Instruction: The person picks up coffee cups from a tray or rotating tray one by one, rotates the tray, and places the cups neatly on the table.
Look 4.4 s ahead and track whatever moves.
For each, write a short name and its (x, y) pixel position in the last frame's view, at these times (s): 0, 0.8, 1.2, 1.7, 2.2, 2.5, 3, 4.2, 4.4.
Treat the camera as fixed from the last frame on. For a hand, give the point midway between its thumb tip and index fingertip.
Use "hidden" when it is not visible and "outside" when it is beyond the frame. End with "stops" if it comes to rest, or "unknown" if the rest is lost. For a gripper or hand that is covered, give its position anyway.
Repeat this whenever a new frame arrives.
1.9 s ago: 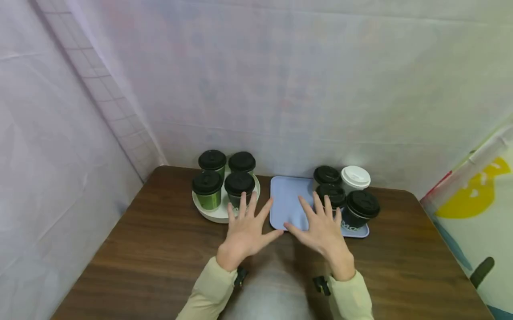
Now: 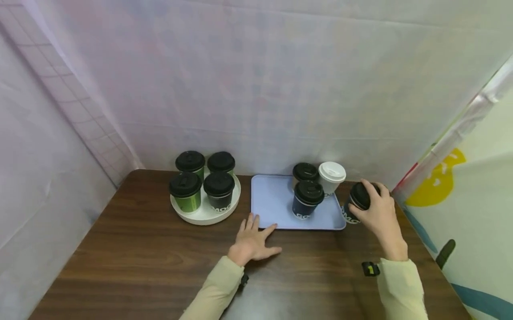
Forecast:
black paper cup with black lid: (359, 202) (388, 228) (392, 230) (394, 231) (396, 233) (399, 234) stops
right hand: (353, 193) (382, 216) (384, 217) (387, 219) (388, 219) (389, 214) (353, 199) (295, 188) (294, 189)

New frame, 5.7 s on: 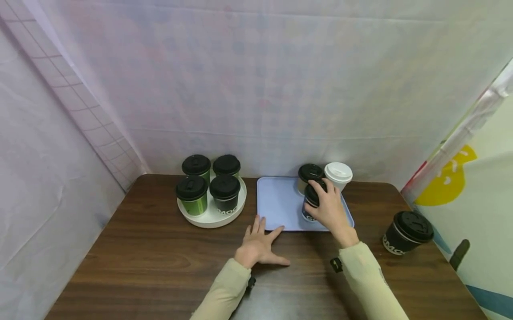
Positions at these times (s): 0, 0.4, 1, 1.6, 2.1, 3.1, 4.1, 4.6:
navy paper cup with black lid: (313, 200) (326, 207) (345, 221) (358, 228) (362, 231) (367, 231) (379, 231) (379, 231)
right hand: (306, 192) (318, 199) (338, 210) (350, 215) (354, 218) (360, 217) (335, 198) (322, 182)

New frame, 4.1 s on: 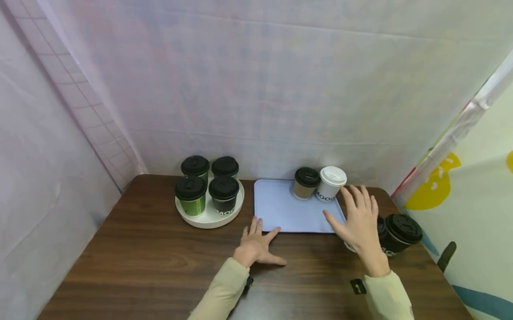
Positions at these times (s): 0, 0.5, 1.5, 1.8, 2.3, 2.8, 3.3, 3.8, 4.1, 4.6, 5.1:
white paper cup with white lid: (330, 183) (329, 183) (328, 183) (328, 183) (328, 184) (329, 183) (328, 185) (329, 189) (328, 192) (327, 206) (328, 216)
right hand: (331, 199) (318, 184) (321, 181) (322, 181) (324, 175) (324, 174) (323, 174) (323, 178) (323, 180) (319, 194) (321, 205)

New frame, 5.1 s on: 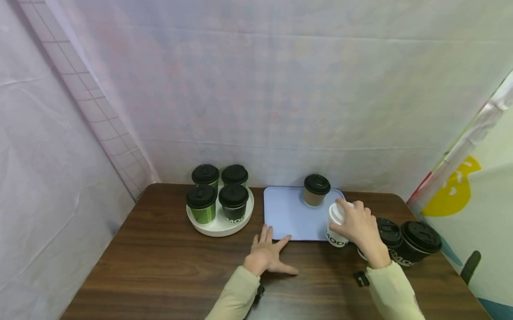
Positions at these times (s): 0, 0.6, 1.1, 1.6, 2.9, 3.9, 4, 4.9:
white paper cup with white lid: (340, 223) (341, 228) (344, 233) (345, 238) (345, 241) (354, 241) stops
right hand: (331, 212) (331, 217) (335, 221) (334, 225) (337, 232) (301, 191) (304, 186) (308, 179)

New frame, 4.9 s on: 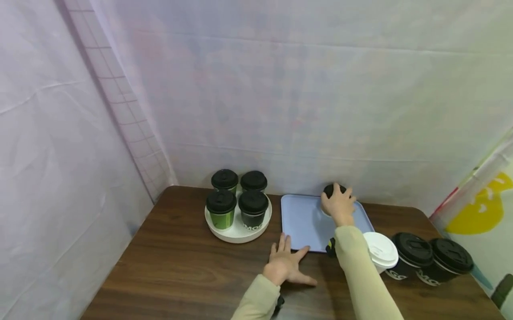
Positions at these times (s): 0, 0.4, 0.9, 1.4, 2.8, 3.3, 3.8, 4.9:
brown paper cup with black lid: (333, 199) (331, 201) (329, 209) (331, 220) (334, 248) (335, 250) (334, 254) (337, 255)
right hand: (327, 188) (326, 191) (324, 197) (325, 208) (325, 236) (325, 238) (325, 242) (327, 243)

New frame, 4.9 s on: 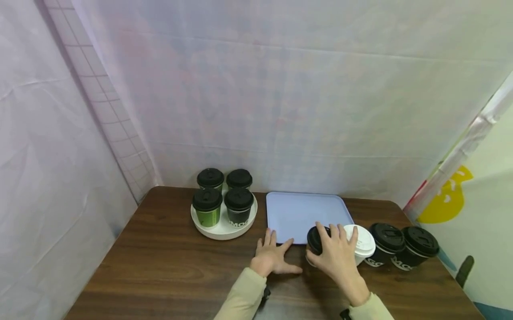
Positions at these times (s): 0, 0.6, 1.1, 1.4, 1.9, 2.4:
left hand: (295, 253) (258, 272) (189, 242) (196, 232) (202, 229) unknown
right hand: (310, 236) (281, 219) (247, 201) (236, 197) (229, 197) (225, 199)

